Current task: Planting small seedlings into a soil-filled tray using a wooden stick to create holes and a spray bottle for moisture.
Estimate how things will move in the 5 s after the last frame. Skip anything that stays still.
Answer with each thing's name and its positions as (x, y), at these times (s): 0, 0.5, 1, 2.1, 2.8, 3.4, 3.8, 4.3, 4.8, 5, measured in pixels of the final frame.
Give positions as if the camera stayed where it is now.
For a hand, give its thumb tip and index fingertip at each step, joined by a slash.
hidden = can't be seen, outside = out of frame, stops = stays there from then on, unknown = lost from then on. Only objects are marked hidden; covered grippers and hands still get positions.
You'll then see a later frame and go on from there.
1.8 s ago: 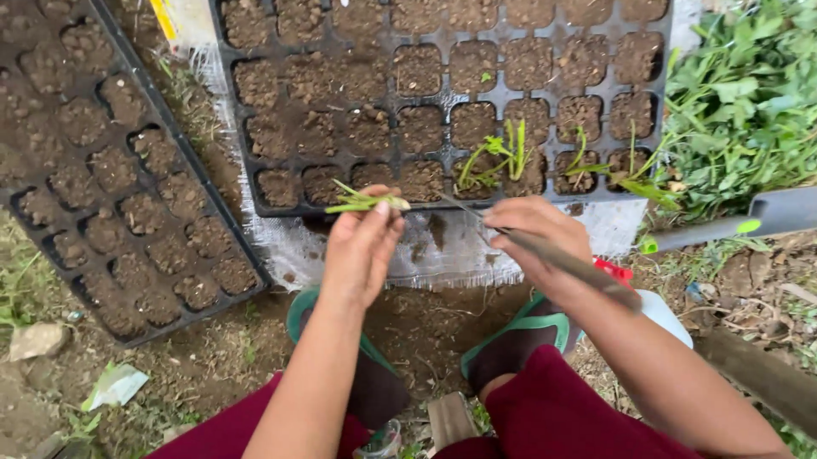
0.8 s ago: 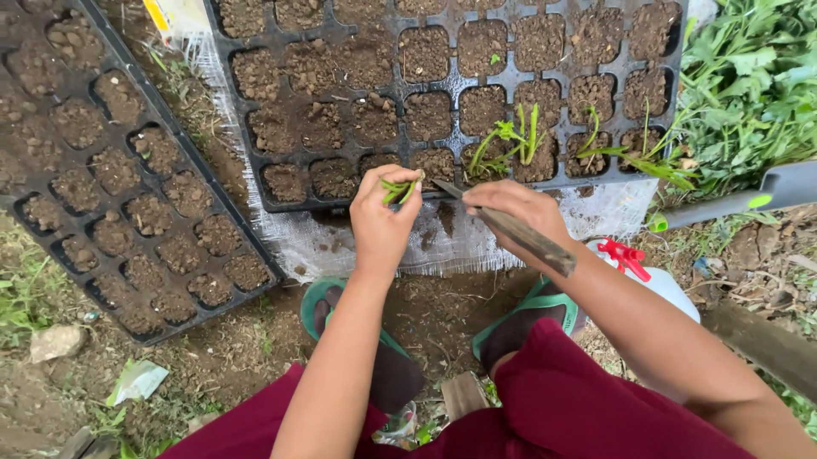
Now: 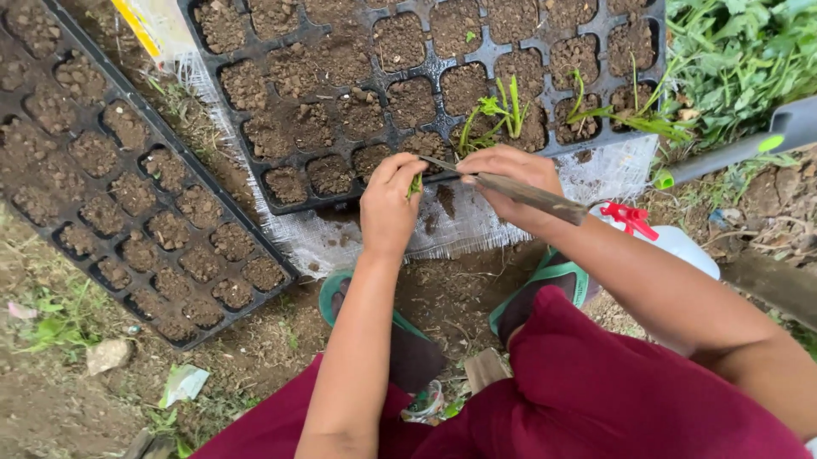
knife with wooden handle: (513, 190) (525, 200) (559, 210) outside (702, 195) (426, 142) (537, 16) outside outside outside
leafy green seedling: hidden hidden hidden hidden (450, 164) (274, 193) (290, 128) outside outside outside
left hand: (413, 177)/(422, 165) (430, 165)/(432, 154) (445, 165)/(440, 150) (504, 183)/(489, 156) (473, 196)/(485, 183) (317, 197)/(310, 184) (329, 142)/(335, 128) outside outside outside
right hand: (468, 171)/(457, 171) (502, 184)/(485, 175) (534, 184)/(521, 178) outside (615, 214)/(579, 218) (400, 167)/(389, 164) (471, 62)/(469, 61) outside outside outside

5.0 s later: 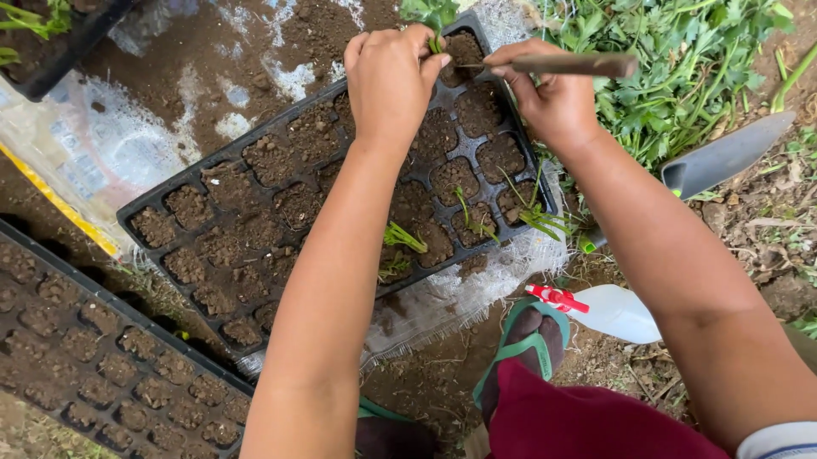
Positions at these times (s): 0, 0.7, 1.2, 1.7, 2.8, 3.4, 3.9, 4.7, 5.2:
knife with wooden handle: (558, 64) (579, 35) (555, 42) hidden (750, 62) (645, 64) (498, 114) (513, 91) (491, 89)
leafy green seedling: (433, 23) (453, 32) (455, 36) (466, 37) (458, 29) stops
leafy green seedling: hidden hidden hidden hidden hidden (434, 94) (364, 89) (404, 103) (409, 105)
left hand: (446, 59)/(436, 52) (451, 73)/(444, 59) (453, 79)/(448, 65) (455, 68)/(446, 75) (532, 144)/(543, 128) (428, 98)/(420, 73) (369, 92)/(373, 71) (383, 111)/(402, 86) (388, 116)/(401, 85)
right hand: (499, 67)/(493, 62) (508, 50)/(506, 54) (498, 60)/(494, 58) (696, 19)/(702, 51) (705, 93)/(710, 89) (623, 59)/(562, 83) (458, 99)/(444, 107) (447, 98)/(446, 95) (457, 94)/(441, 92)

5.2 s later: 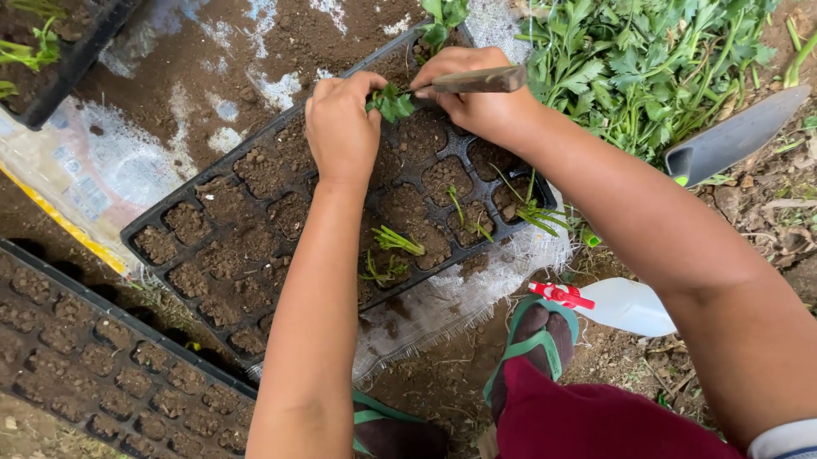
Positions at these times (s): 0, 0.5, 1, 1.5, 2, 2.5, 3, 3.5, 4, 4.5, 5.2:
knife with wooden handle: (470, 82) (453, 63) (784, 40) (542, 69) (593, 53) (331, 85) (455, 22) (402, 127) (382, 117) (380, 119) (620, 36)
leafy green seedling: hidden hidden hidden hidden (409, 125) (264, 150) (271, 149) (253, 132) (294, 110) (319, 96) (330, 91)
left hand: (370, 117)/(380, 84) (370, 109)/(387, 83) (368, 107)/(371, 57) (406, 164)/(413, 123) (424, 144)/(427, 124) (267, 158)/(262, 142) (233, 159)/(248, 148) (252, 137)/(232, 119) (315, 130)/(308, 124) (320, 120)/(316, 109) (337, 125)/(328, 128)
right hand: (435, 89)/(418, 89) (423, 86)/(420, 85) (747, 35)/(735, 26) (559, 133)/(559, 121) (537, 107)/(519, 133) (388, 99)/(375, 82) (434, 25)/(408, 33) (370, 126)/(351, 127) (345, 113)/(342, 114) (342, 114)/(350, 113) (488, 39)/(489, 48)

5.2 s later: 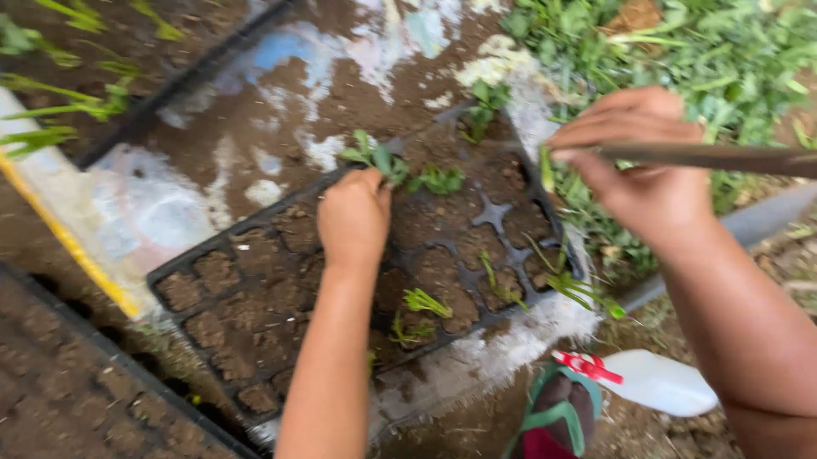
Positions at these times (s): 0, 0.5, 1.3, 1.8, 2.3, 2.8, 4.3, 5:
knife with wooden handle: (689, 156) outside (628, 159) (675, 246) (389, 197) (373, 214) (376, 201) (371, 201)
leafy green seedling: hidden hidden hidden (395, 261) (236, 242) (249, 249) (320, 226) (325, 216)
left hand: (386, 193)/(377, 196) (389, 197)/(379, 185) (528, 292)/(542, 275) (418, 271)/(426, 260) (252, 236)/(250, 224) (278, 235)/(274, 231) (320, 235)/(318, 219) (328, 224)/(321, 212)
right hand: (557, 142)/(559, 150) outside/(814, 173) (635, 186)/(635, 175) (630, 258)/(586, 239) (359, 221)/(348, 220) (345, 221)/(335, 229) (360, 212)/(341, 220) (354, 205)/(341, 213)

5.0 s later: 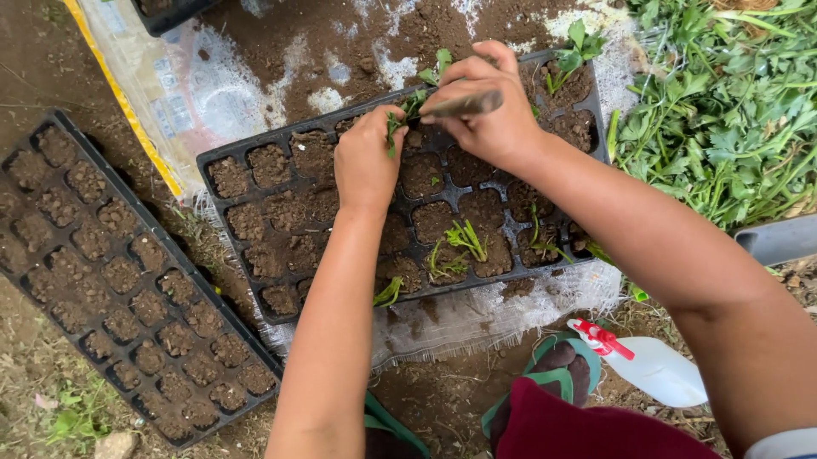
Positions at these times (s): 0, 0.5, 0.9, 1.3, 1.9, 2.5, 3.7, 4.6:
knife with wooden handle: (460, 107) outside outside outside (715, 70) (618, 140) (515, 65) (802, 63)
leafy green seedling: (401, 120) (417, 109) (420, 116) (399, 91) stops
leafy green seedling: hidden hidden hidden hidden hidden (440, 175) (306, 125) (421, 212)
left hand: (401, 130)/(398, 115) (406, 130)/(404, 111) (392, 123)/(401, 119) (429, 140)/(401, 76) (371, 149)/(362, 126) (467, 183)/(484, 170) (338, 127)/(326, 118) (434, 196)/(428, 146)
right hand: (439, 109)/(428, 111) (802, 50)/(816, 53) outside outside (677, 136)/(687, 132) (559, 201)/(559, 179) (548, 99)/(542, 94) (779, 134)/(750, 124)

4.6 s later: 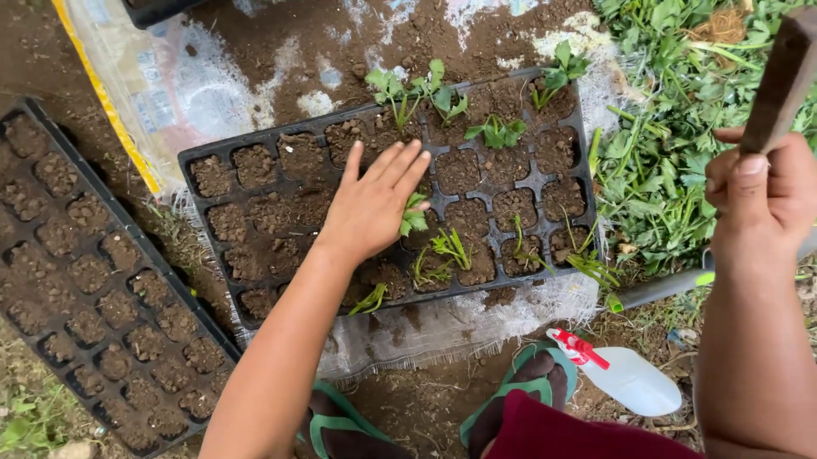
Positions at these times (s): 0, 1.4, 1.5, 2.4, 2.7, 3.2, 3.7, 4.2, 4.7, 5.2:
knife with wooden handle: (775, 89) (553, 92) (522, 89) (623, 40) (811, 121) (526, 139) (390, 136) (389, 145) (399, 145) (400, 165)
leafy green seedling: (412, 215) (521, 205) (515, 208) (509, 190) (491, 224) (219, 209) (240, 177) (269, 163) (250, 162) (244, 183)
left hand: (426, 201)/(422, 151) (515, 194)/(511, 184) (505, 195)/(510, 183) (487, 175)/(512, 129) (500, 193)/(500, 167) (227, 206)/(211, 184) (239, 182)/(254, 168) (286, 160)/(284, 150) (259, 162)/(251, 152) (244, 187)/(249, 177)
right hand: (754, 153)/(727, 143) (586, 132)/(576, 116) (556, 131)/(536, 110) (617, 84)/(593, 47) outside (419, 163)/(417, 152) (348, 152)/(341, 151) (355, 156)/(344, 161) (366, 149)/(350, 156) (371, 155)/(358, 163)

